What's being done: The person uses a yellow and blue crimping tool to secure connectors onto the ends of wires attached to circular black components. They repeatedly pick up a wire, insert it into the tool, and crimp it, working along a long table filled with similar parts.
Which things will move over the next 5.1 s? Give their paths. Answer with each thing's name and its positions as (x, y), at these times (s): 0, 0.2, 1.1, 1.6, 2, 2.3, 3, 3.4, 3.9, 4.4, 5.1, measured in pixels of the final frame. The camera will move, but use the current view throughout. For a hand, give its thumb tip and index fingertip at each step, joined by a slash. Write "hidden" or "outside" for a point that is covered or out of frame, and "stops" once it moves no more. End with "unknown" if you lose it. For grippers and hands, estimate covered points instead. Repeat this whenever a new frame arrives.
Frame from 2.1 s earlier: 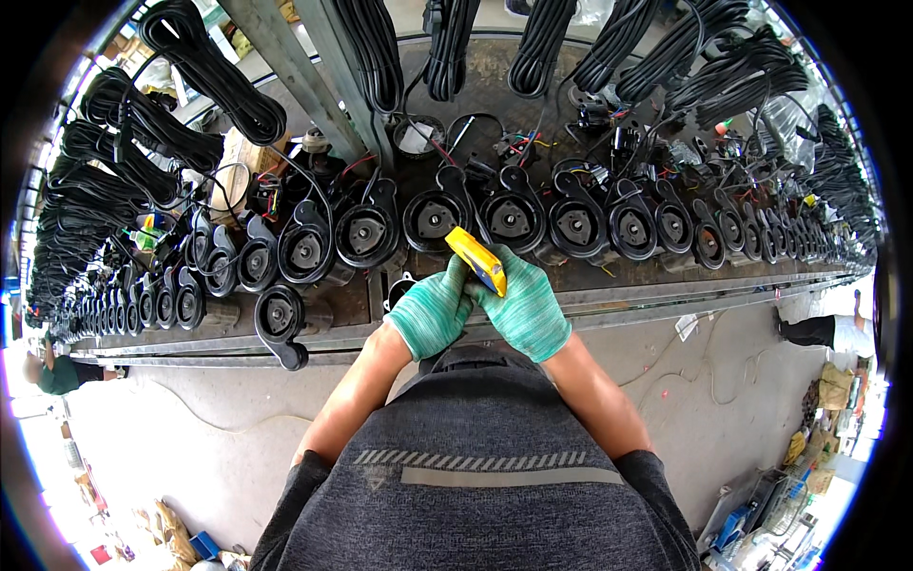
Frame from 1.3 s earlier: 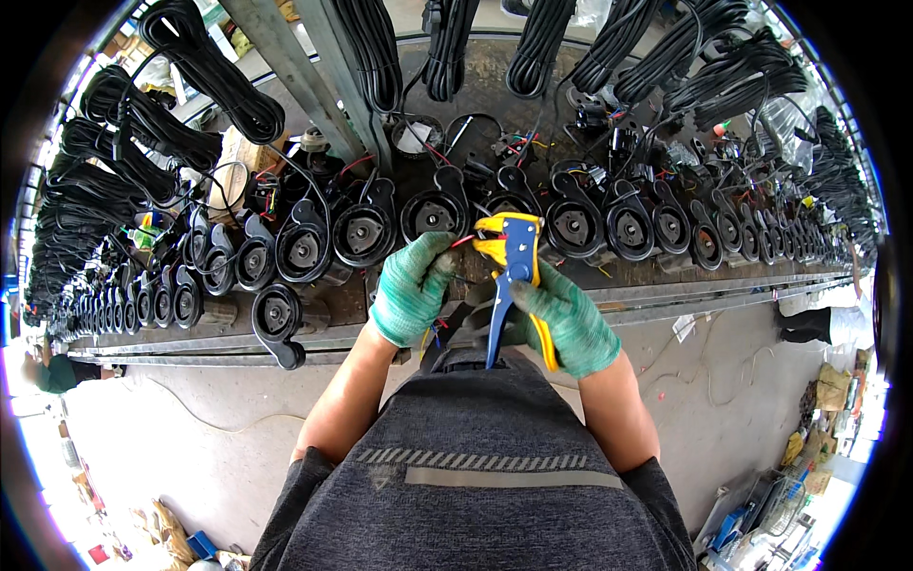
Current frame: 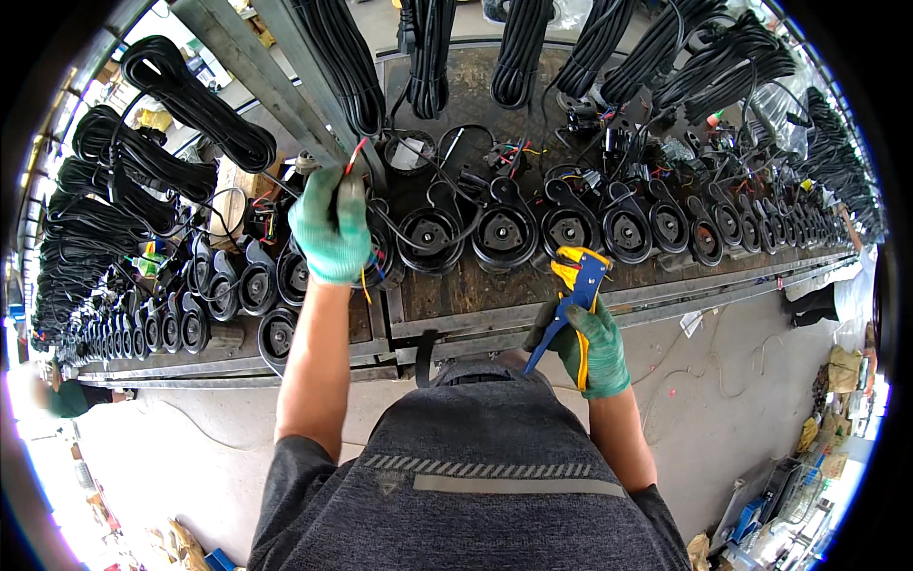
yellow and blue crimping tool: (581, 293) (583, 299) (602, 332) (596, 317) (517, 283) (459, 260) (473, 248) (497, 254) (536, 277) (534, 280) (600, 268)
black motor with coloured wires: (364, 257) (347, 178) hidden hidden hidden hidden hidden hidden hidden hidden hidden
black motor with coloured wires: (471, 187) (471, 187) (471, 187) (464, 148) (470, 226) (446, 271) (439, 257) (453, 267) (486, 273) (480, 271) (462, 243)
left hand: (353, 178)/(350, 169) (417, 152)/(407, 151) (433, 195)/(432, 193) (448, 153)/(440, 153) (432, 259)/(434, 251) (437, 273)/(436, 260) (434, 243)/(436, 233) (446, 234)/(447, 222) (480, 252)/(484, 237) (492, 266)/(491, 252) (449, 200)/(455, 201)
right hand: (572, 309)/(564, 287) (578, 314)/(566, 302) (599, 336)/(587, 330) (587, 324)/(580, 314) (494, 317)/(493, 258) (451, 288)/(451, 240) (459, 280)/(462, 229) (474, 278)/(475, 240) (537, 291)/(521, 275) (537, 296)/(521, 285) (596, 285)/(577, 267)

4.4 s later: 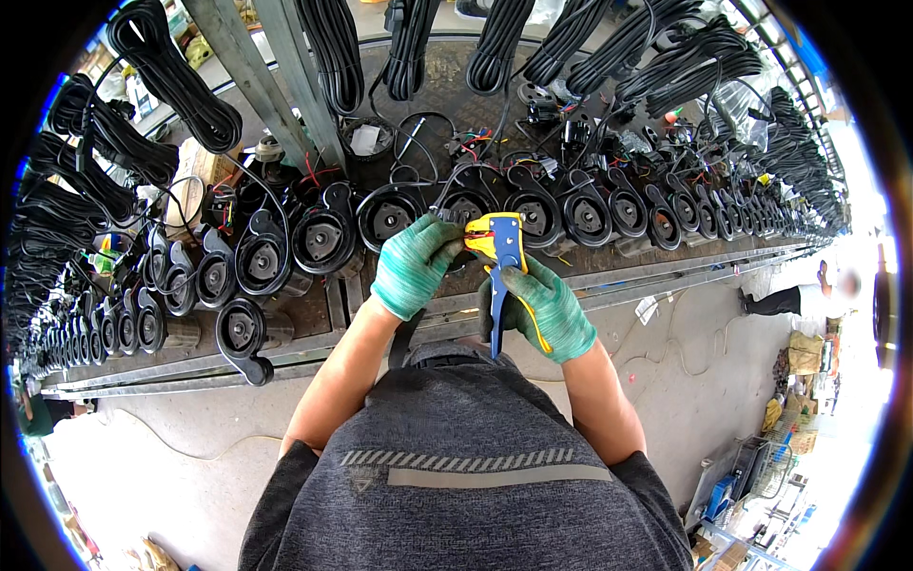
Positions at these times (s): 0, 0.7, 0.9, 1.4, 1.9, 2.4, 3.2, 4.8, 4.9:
yellow and blue crimping tool: (504, 257) (568, 245) (571, 273) (612, 359) (629, 314) (650, 301) (605, 270) (570, 248) (570, 248)
black motor with coloured wires: (449, 250) (432, 222) (381, 133) (367, 167) hidden hidden (362, 143) stops
black motor with coloured wires: (471, 148) (471, 148) (471, 148) (471, 148) (471, 148) (464, 150) (518, 210) (513, 265) (517, 264)
left hand: (460, 245)/(459, 232) (419, 179)/(424, 181) (394, 113)/(392, 108) (385, 170)/(377, 164) (431, 147)/(448, 137) (434, 163)/(443, 161) (485, 174)/(487, 163) (510, 240)/(517, 218) (514, 240)/(521, 218)
right hand: (508, 272)/(490, 264) (566, 261)/(544, 246) (570, 282)/(558, 269) (612, 357)/(606, 344) (628, 319)/(619, 310) (651, 302)/(640, 298) (601, 281)/(589, 273) (571, 264)/(547, 245) (572, 265)/(550, 248)

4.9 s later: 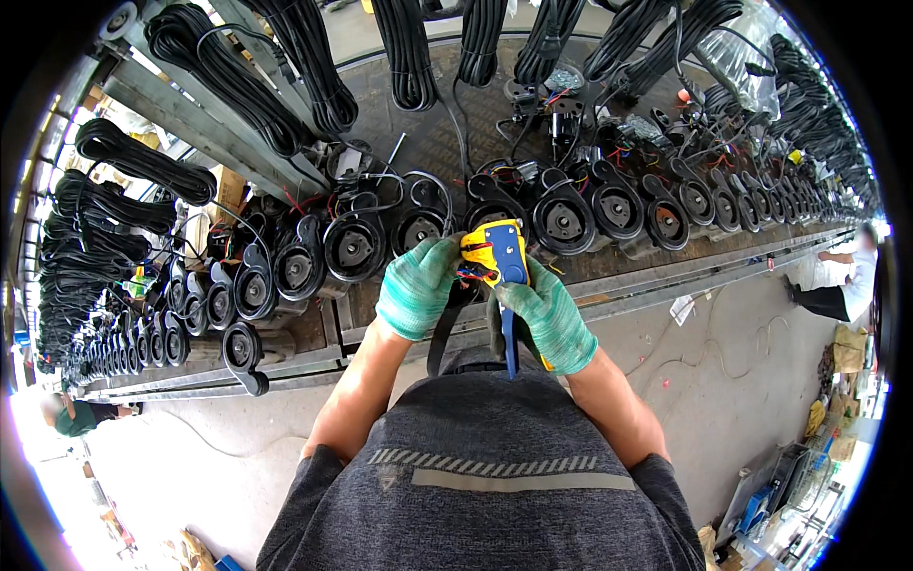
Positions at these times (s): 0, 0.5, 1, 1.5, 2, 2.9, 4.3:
yellow and blue crimping tool: (506, 268) (588, 257) (629, 333) (657, 314) (679, 288) (531, 249) (578, 242)
black motor with coloured wires: (464, 285) (446, 268) (399, 132) (420, 129) stops
black motor with coloured wires: (512, 177) (512, 177) (512, 177) (512, 172) (525, 135) (465, 183) (469, 218)
left hand: (455, 262)/(459, 238) (425, 201)/(431, 196) (403, 136)/(406, 126) (489, 167)/(506, 146) (512, 126)/(511, 113) (459, 203)/(450, 187) (511, 218)/(508, 207)
right hand: (501, 289)/(489, 269) (583, 278)/(567, 247) (624, 340)/(613, 326) (654, 318)/(647, 306) (676, 294)/(666, 284) (522, 273)/(509, 249) (573, 256)/(558, 242)

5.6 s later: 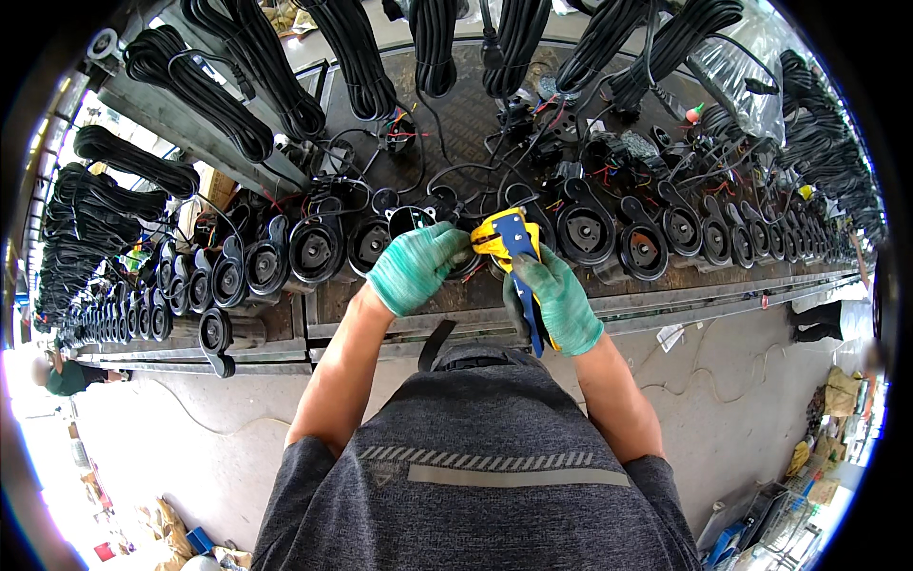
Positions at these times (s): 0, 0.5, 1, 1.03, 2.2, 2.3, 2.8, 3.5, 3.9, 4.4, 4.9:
yellow and blue crimping tool: (515, 257) (581, 271) (636, 324) (636, 324) (665, 347) (665, 337) (624, 279) (551, 228) (568, 219) (589, 234) (577, 251)
black motor with coloured wires: (411, 228) (408, 215) (413, 183) (411, 185) hidden hidden hidden hidden hidden hidden hidden
black motor with coloured wires: (516, 118) (516, 118) (516, 118) (516, 118) (477, 127) (488, 123) (522, 213) (516, 220) (526, 224) (527, 233) (523, 240)
left hand: (462, 253)/(466, 240) (426, 172)/(430, 171) (422, 171)/(421, 168) (420, 175)/(419, 173) (482, 121)/(478, 112) (483, 127)/(483, 106) (519, 226)/(518, 216) (511, 232)/(528, 203) (530, 231)/(549, 204) (528, 228)/(534, 215) (529, 234)/(534, 218)
right hand: (517, 267)/(500, 263) (582, 278)/(569, 259) (639, 324)/(627, 317) (639, 325)/(627, 318) (665, 349)/(655, 342) (665, 339)/(654, 329) (604, 300)/(599, 284) (537, 244)/(543, 222) (546, 231)/(552, 207) (573, 232)/(562, 224) (579, 263)/(558, 248)

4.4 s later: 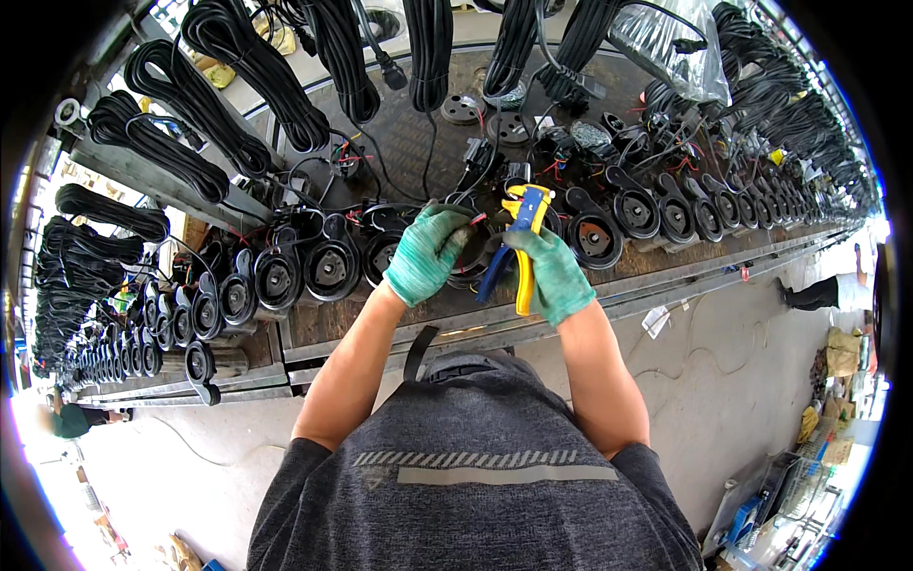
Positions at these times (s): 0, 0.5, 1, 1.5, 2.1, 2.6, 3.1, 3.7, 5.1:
yellow and blue crimping tool: (524, 231) (507, 250) (512, 250) (590, 253) (630, 322) (638, 364) (641, 361) (637, 314) (521, 247)
black motor with coloured wires: (464, 240) (460, 247) (465, 246) (425, 166) (411, 188) hidden hidden hidden hidden
black motor with coloured wires: (481, 157) (481, 157) (481, 157) (481, 157) (481, 157) (481, 157) (490, 152) (515, 125) (478, 212)
left hand: (462, 234)/(467, 221) (464, 240)/(467, 224) (469, 241)/(472, 226) (417, 145)/(417, 136) (437, 175)/(429, 170) (442, 122)/(434, 133) (466, 137)/(463, 144) (434, 137)/(434, 137) (473, 235)/(481, 216)
right hand: (504, 231)/(496, 226) (508, 262)/(491, 250) (515, 248)/(501, 245) (594, 258)/(575, 246) (632, 323)/(623, 315) (640, 365)/(633, 361) (644, 360)/(636, 356) (638, 316)/(626, 311) (518, 266)/(513, 234)

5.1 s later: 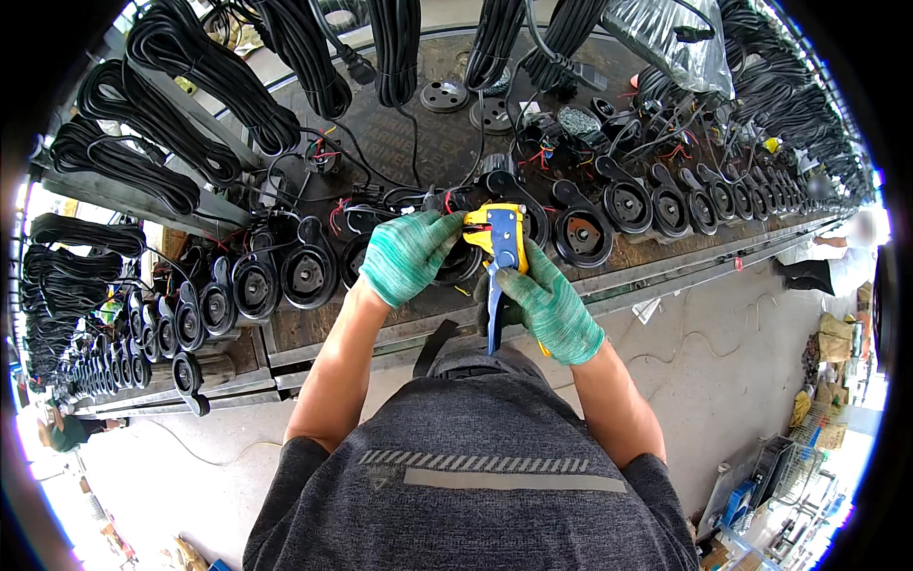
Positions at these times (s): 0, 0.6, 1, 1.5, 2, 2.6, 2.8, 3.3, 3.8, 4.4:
yellow and blue crimping tool: (504, 253) (524, 249) (600, 322) (654, 320) (679, 307) (659, 280) (671, 305) (668, 302) (649, 275) (607, 248)
black motor with coloured wires: (454, 221) (437, 235) (395, 145) (471, 157) hidden hidden hidden hidden hidden hidden
black motor with coloured wires: (495, 167) (495, 167) (495, 167) (495, 167) (484, 153) (514, 180) (513, 176) (520, 138) (524, 217) (534, 233)
left hand: (452, 238)/(460, 217) (443, 222)/(448, 205) (407, 109)/(408, 102) (453, 160)/(456, 144) (464, 136)/(472, 122) (496, 165)/(490, 153) (494, 179)/(486, 166) (503, 112)/(507, 112) (503, 203)/(502, 188) (544, 207)/(545, 194)
right hand: (500, 275)/(495, 237) (520, 266)/(513, 228) (601, 328)/(595, 306) (655, 324)/(648, 309) (682, 307)/(671, 299) (656, 288)/(648, 278) (668, 310)/(659, 298) (667, 305)/(657, 294) (647, 283)/(636, 268) (607, 265)/(590, 236)

